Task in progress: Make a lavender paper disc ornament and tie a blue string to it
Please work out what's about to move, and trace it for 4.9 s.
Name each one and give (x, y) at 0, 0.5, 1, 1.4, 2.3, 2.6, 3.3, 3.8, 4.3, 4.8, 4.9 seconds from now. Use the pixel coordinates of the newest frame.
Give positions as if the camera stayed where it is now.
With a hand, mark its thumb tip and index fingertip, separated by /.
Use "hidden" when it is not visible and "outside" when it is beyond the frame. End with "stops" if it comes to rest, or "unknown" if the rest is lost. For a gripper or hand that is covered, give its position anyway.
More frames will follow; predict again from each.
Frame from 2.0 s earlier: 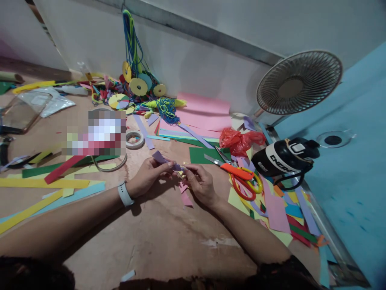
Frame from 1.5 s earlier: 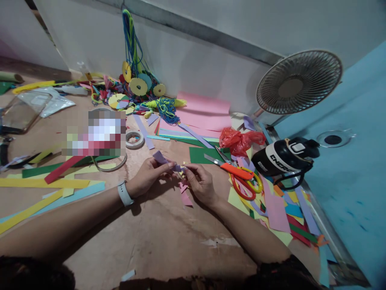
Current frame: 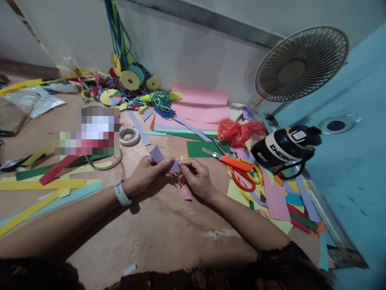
lavender folded paper arc: (163, 160) (158, 156) (159, 156) (166, 164) (166, 166) (168, 174) (165, 167) (164, 164) stops
small pink paper piece: (186, 194) (186, 194) (185, 189) (188, 162) (183, 173) (181, 182) (182, 170) (185, 159) (185, 160) (180, 167) (180, 167)
left hand: (174, 161)/(174, 168) (174, 159)/(175, 162) (172, 159)/(173, 163) (179, 172)/(186, 164) (176, 172)/(179, 176) (176, 181)/(178, 185) (175, 172)/(178, 177) (178, 167)/(184, 166) (172, 161)/(174, 163) (173, 164)/(175, 165) (174, 165)/(175, 166)
right hand: (180, 167)/(178, 166) (191, 154)/(185, 153) (184, 189)/(192, 192) (190, 165)/(190, 168) (184, 176)/(185, 173) (182, 187)/(181, 187) (185, 175)/(182, 168) (188, 160)/(185, 158) (191, 163)/(185, 157) (188, 171)/(182, 167) (188, 170)/(181, 168)

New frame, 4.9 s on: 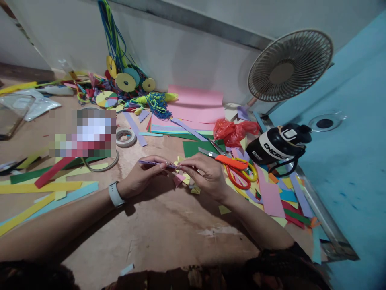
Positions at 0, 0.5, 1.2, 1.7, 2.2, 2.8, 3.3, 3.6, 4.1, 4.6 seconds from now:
small pink paper piece: (176, 167) (176, 168) (175, 168) (177, 164) (176, 166) (172, 154) (176, 162) (174, 156) (174, 158) (175, 163)
small pink paper piece: (179, 179) (179, 179) (179, 179) (179, 179) (179, 179) (177, 178) (182, 165) (186, 156) (182, 159) (181, 163)
left hand: (170, 165)/(171, 165) (169, 165)/(172, 167) (170, 165)/(172, 166) (171, 163)/(175, 170) (174, 165)/(176, 175) (168, 158)/(171, 160) (174, 165)/(181, 160) (169, 160)/(173, 160) (170, 162)/(173, 164) (171, 166)/(173, 168)
right hand: (183, 169)/(177, 167) (181, 170)/(177, 168) (182, 170)/(174, 167) (182, 164)/(176, 162) (179, 167)/(173, 165) (179, 179)/(176, 180) (184, 163)/(177, 161) (190, 161)/(185, 154) (185, 162)/(181, 158) (183, 162)/(181, 163)

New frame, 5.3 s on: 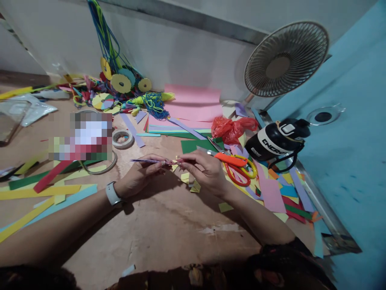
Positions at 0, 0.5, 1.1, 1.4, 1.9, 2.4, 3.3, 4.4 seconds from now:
lavender folded paper arc: (151, 161) (151, 161) (151, 161) (152, 162) (153, 161) (153, 159) (153, 160) (161, 168)
small pink paper piece: (168, 163) (168, 163) (168, 164) (167, 166) (167, 168) (169, 166) (171, 166) (175, 168)
small pink paper piece: (175, 162) (172, 164) (172, 164) (172, 167) (172, 170) (173, 166) (175, 166) (178, 165)
left hand: (164, 165)/(167, 163) (164, 165)/(166, 163) (164, 166)/(167, 164) (164, 167)/(167, 166) (164, 168)/(168, 168) (167, 165)/(170, 166) (167, 163)/(171, 167) (157, 152)/(167, 160)
right hand: (183, 165)/(176, 159) (183, 171)/(174, 166) (181, 169)/(174, 165) (180, 169)/(174, 166) (179, 170)/(174, 169) (180, 168)/(174, 166) (178, 165)/(174, 167) (173, 168)/(173, 165)

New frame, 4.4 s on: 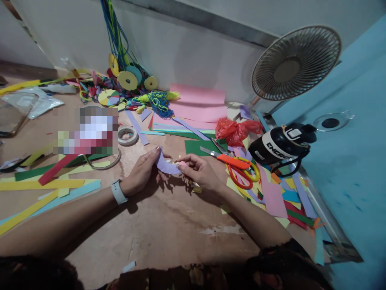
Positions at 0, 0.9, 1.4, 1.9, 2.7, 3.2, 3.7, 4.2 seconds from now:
lavender folded paper arc: (165, 166) (163, 168) (155, 152) (155, 148) (161, 152) (162, 146) (161, 147) (164, 143)
small pink paper piece: (180, 167) (176, 168) (173, 155) (171, 153) (175, 159) (178, 153) stops
small pink paper piece: (183, 164) (179, 165) (176, 155) (174, 152) (179, 157) (181, 151) stops
left hand: (162, 150)/(171, 159) (161, 151)/(167, 154) (169, 156)/(172, 156) (167, 152)/(167, 152) (175, 157)/(172, 155) (173, 152)/(172, 150) (175, 154)/(175, 151) (177, 151)/(175, 149)
right hand: (178, 167)/(177, 163) (176, 169)/(174, 164) (196, 146)/(193, 146) (185, 157)/(186, 157) (187, 154)/(187, 147) (185, 158)/(184, 152) (185, 158)/(181, 154) (188, 154)/(188, 154)

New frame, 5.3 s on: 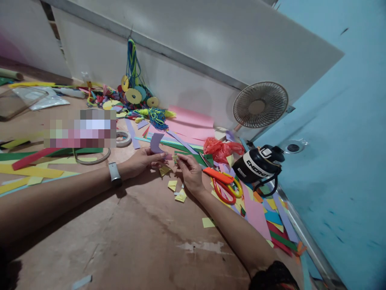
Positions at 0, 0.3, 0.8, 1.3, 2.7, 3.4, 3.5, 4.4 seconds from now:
left hand: (168, 156)/(170, 157) (168, 156)/(170, 157) (168, 156)/(169, 158) (167, 156)/(169, 158) (169, 157)/(168, 161) (170, 162)/(169, 167) stops
right hand: (179, 161)/(176, 155) (179, 160)/(176, 155) (179, 160)/(176, 155) (179, 160)/(176, 156) (178, 162)/(175, 157) (177, 162)/(176, 164) (176, 163)/(176, 165) (176, 163)/(178, 172)

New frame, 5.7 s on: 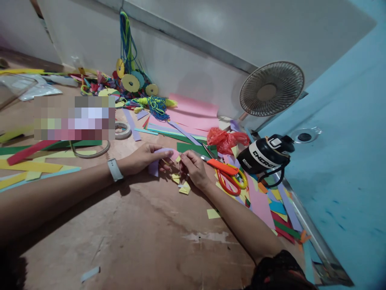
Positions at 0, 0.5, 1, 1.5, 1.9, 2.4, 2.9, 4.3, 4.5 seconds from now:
lavender folded paper arc: (158, 155) (159, 154) (160, 157) (158, 154) (156, 154) (147, 137) (148, 138) (153, 140) (153, 142)
small pink paper piece: (173, 154) (173, 152) (173, 155) (174, 154) (171, 152) (162, 145) (164, 147) (170, 147) (171, 150)
small pink paper piece: (176, 155) (175, 154) (175, 156) (177, 155) (174, 153) (165, 144) (168, 146) (174, 147) (174, 149)
small yellow paper piece: (179, 159) (178, 156) (177, 160) (181, 157) (177, 155) (169, 142) (171, 143) (177, 147) (177, 149)
left hand: (174, 152)/(174, 158) (173, 153)/(171, 156) (177, 158)/(172, 164) (168, 145)/(177, 149) (174, 154)/(174, 149) (163, 132)/(164, 138) (169, 144)/(167, 141) (173, 150)/(174, 149) (174, 152)/(175, 150)
right hand: (181, 155)/(182, 164) (178, 156)/(179, 164) (178, 157)/(180, 164) (183, 152)/(185, 162) (181, 152)/(179, 160) (161, 168)/(169, 163) (176, 153)/(178, 155) (227, 180)/(230, 174) (226, 178)/(228, 174)

